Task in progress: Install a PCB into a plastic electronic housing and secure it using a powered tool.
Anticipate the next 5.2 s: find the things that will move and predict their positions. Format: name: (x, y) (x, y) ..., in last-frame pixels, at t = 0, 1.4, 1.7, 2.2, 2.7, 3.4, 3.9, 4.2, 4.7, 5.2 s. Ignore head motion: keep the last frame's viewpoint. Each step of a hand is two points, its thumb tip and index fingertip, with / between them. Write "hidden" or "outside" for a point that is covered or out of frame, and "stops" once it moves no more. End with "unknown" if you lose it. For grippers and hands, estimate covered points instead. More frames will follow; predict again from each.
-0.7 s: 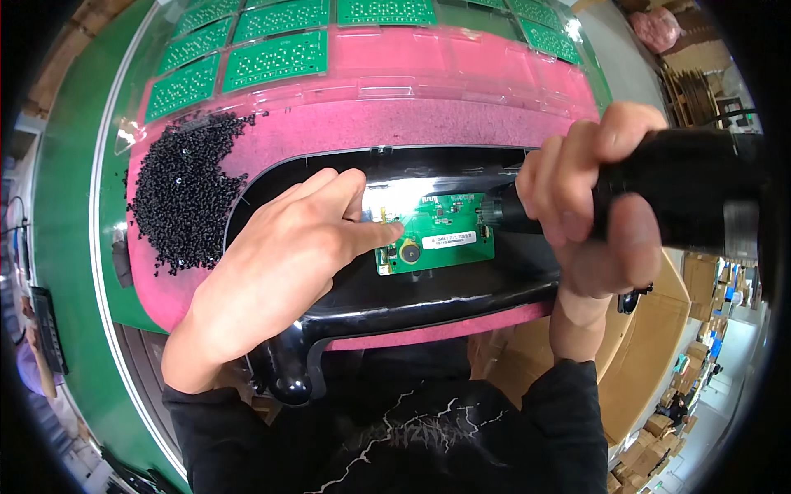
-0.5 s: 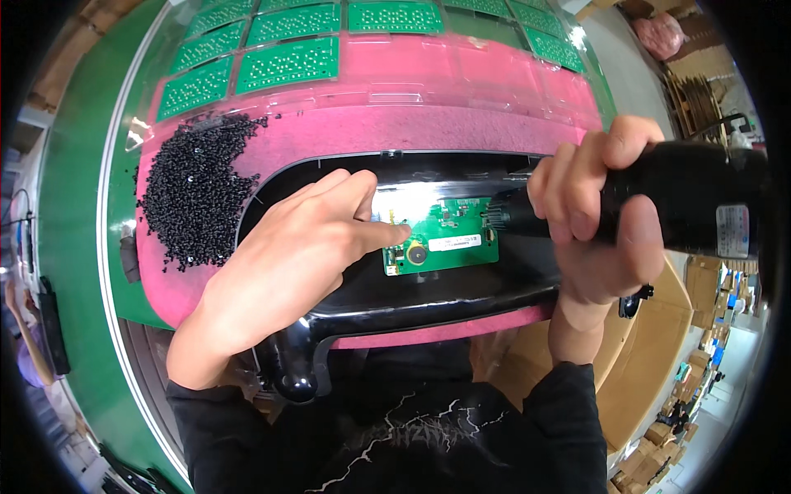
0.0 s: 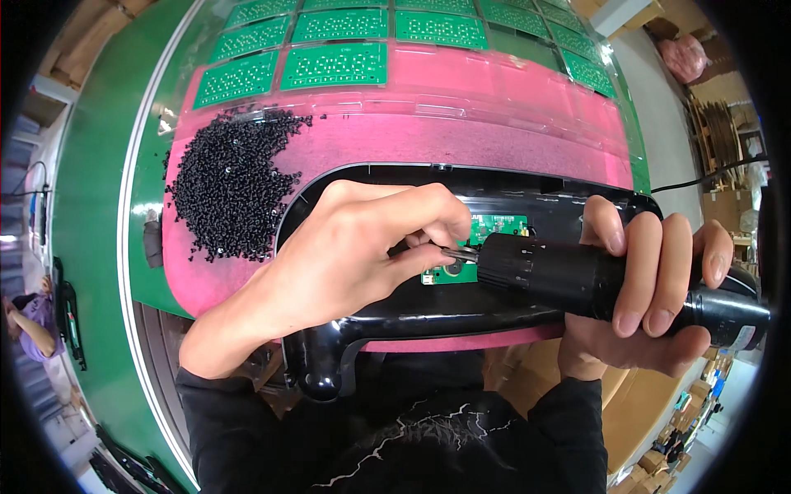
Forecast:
black electric screwdriver: (612, 287) (597, 213) (608, 265) (631, 277) (625, 277) (587, 339) (564, 349) (608, 365) (649, 380) (670, 299)
left hand: (444, 259)/(451, 236) (413, 232)/(442, 175) (424, 244)/(451, 194) (450, 252)/(478, 210) (429, 245)/(437, 226) (438, 207)/(422, 201) (435, 235)/(429, 214) (438, 255)/(434, 238) (450, 273)/(458, 252) (419, 285)/(459, 209)
right hand: (699, 362)/(713, 276) (502, 238)/(534, 153) (573, 293)/(597, 195) (716, 314)/(712, 258) (708, 296)/(700, 236) (553, 409)/(604, 300) (460, 379)/(506, 315) (630, 428)/(660, 321) (691, 439)/(717, 365) (660, 286)/(666, 248)

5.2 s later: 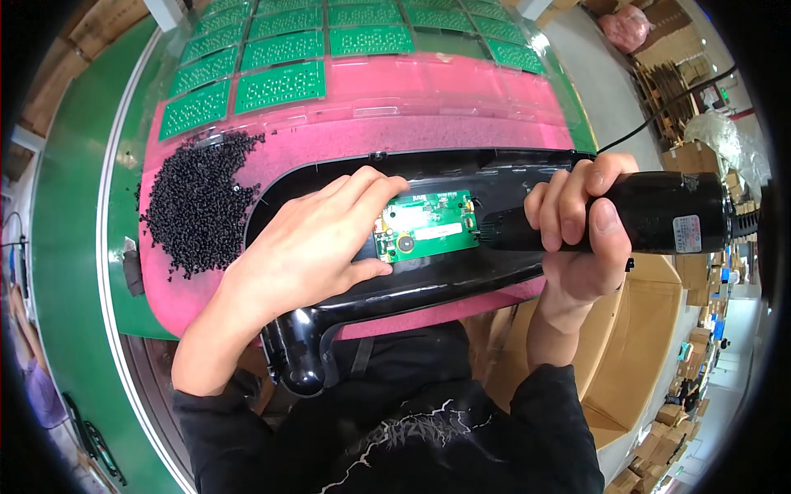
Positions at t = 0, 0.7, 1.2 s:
black electric screwdriver: (612, 216) (583, 262) (612, 234)
left hand: (379, 269)/(401, 192) (403, 272)/(407, 248) (391, 304)/(411, 175)
right hand: (595, 205)/(595, 173) (663, 303)/(659, 240) (631, 250)/(627, 189)

